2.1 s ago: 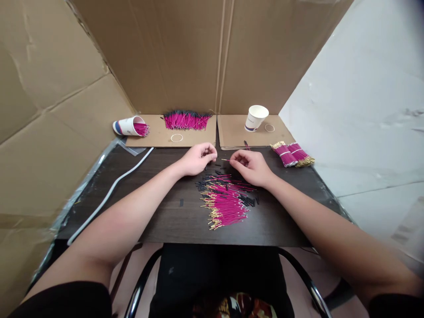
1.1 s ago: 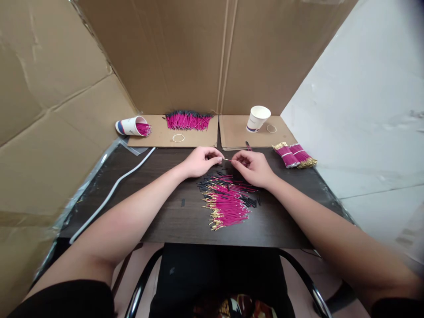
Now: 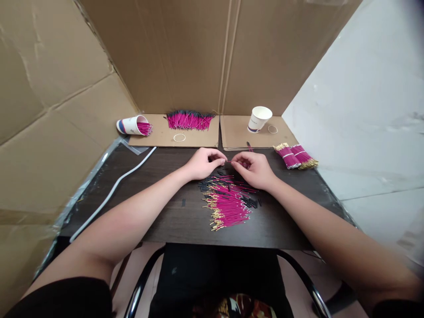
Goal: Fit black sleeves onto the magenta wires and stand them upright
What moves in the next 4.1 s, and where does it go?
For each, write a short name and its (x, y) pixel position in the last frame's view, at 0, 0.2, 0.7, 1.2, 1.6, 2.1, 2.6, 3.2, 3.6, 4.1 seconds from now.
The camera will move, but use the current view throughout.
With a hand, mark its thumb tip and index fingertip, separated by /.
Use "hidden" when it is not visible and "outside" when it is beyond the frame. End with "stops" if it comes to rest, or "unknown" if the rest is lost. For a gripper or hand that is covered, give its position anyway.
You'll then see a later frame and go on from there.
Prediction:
magenta wire with brass terminal: (231, 162) (230, 162) (230, 161) (230, 161) (230, 161) (230, 161) (231, 161) (245, 148) (256, 150) (254, 153)
small black sleeve: (226, 161) (227, 161) (227, 160) (227, 160) (227, 161) (226, 160) (226, 161) (238, 145) (254, 142) (250, 144)
right hand: (232, 163)/(232, 166) (232, 163)/(232, 166) (232, 162)/(232, 166) (232, 162)/(231, 166) (232, 163)/(231, 166) (232, 162)/(231, 165) (233, 161)/(232, 165) (247, 148)/(246, 151) (258, 146)/(259, 150) (257, 146)/(257, 153)

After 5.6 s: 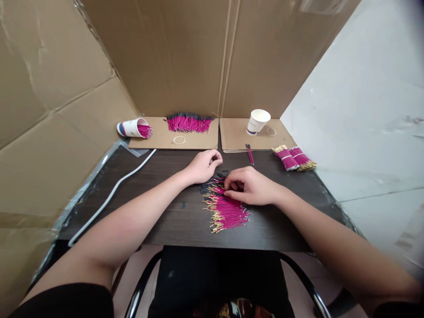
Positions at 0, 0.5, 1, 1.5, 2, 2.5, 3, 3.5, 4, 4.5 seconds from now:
right hand: (226, 193)/(228, 194) (227, 193)/(227, 197) (228, 189)/(229, 192) (225, 202)/(228, 200) (225, 204)/(225, 206) (233, 169)/(233, 174) (233, 163)/(233, 167) stops

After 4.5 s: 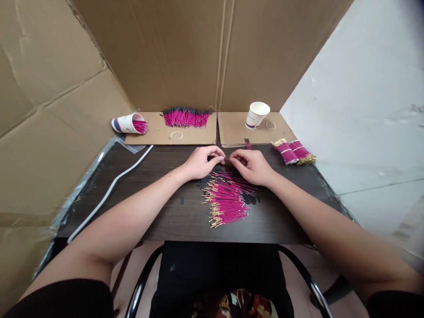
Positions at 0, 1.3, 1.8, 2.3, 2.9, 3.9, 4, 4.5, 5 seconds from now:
left hand: (224, 159)/(224, 159) (222, 158)/(223, 159) (222, 160)/(223, 159) (219, 165)/(219, 165) (223, 177)/(223, 176) (223, 165)/(223, 166) (221, 158)/(221, 159) stops

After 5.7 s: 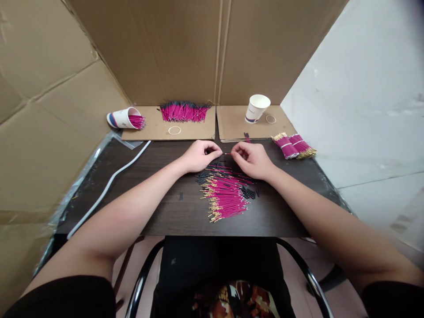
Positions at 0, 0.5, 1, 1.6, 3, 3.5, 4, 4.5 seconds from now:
magenta wire with brass terminal: (230, 154) (230, 154) (229, 154) (229, 155) (254, 140) (251, 145) stops
small black sleeve: (223, 154) (223, 154) (224, 154) (224, 155) (250, 134) stops
left hand: (222, 153)/(221, 155) (222, 154)/(221, 157) (221, 154)/(220, 157) (222, 154)/(221, 157) (221, 155)/(220, 155) (219, 154)/(220, 154) (220, 158)/(220, 157) (222, 163)/(221, 162)
right hand: (232, 154)/(233, 158) (232, 155)/(233, 158) (231, 155)/(232, 158) (230, 155)/(231, 159) (253, 139)/(256, 145) (251, 140)/(252, 145) (249, 140)/(252, 144) (226, 178)/(230, 180)

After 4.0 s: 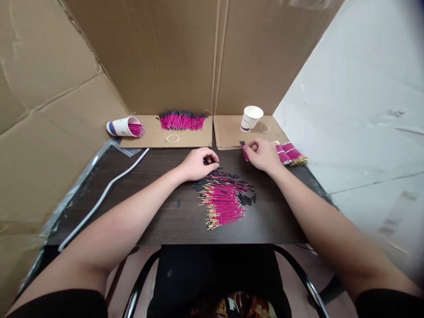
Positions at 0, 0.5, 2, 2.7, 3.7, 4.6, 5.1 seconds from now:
magenta wire with brass terminal: hidden hidden hidden (221, 173) (226, 159) stops
left hand: (217, 165)/(217, 164) (219, 170)/(219, 170) (218, 162)/(217, 164) (218, 163)/(220, 162) (217, 161)/(220, 156) stops
right hand: (244, 147)/(248, 151) (223, 185)/(227, 187) (220, 189)/(226, 193) (225, 177)/(225, 180) (230, 158)/(227, 161) stops

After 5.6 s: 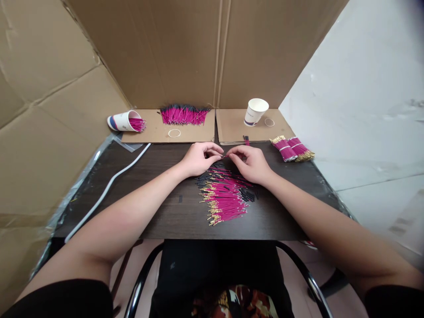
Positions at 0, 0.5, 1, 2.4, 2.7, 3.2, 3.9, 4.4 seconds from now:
magenta wire with brass terminal: (227, 155) (226, 156) (226, 156) (227, 156) (228, 155) (240, 142) (253, 143) (252, 147)
small black sleeve: (223, 156) (223, 156) (223, 157) (223, 156) (224, 155) (233, 140) (251, 137) (249, 138)
right hand: (230, 155)/(227, 158) (231, 155)/(227, 155) (230, 155)/(226, 156) (229, 158)/(227, 159) (229, 155)/(228, 158) (242, 144)/(241, 146) (252, 142)/(255, 146) (252, 142)/(253, 147)

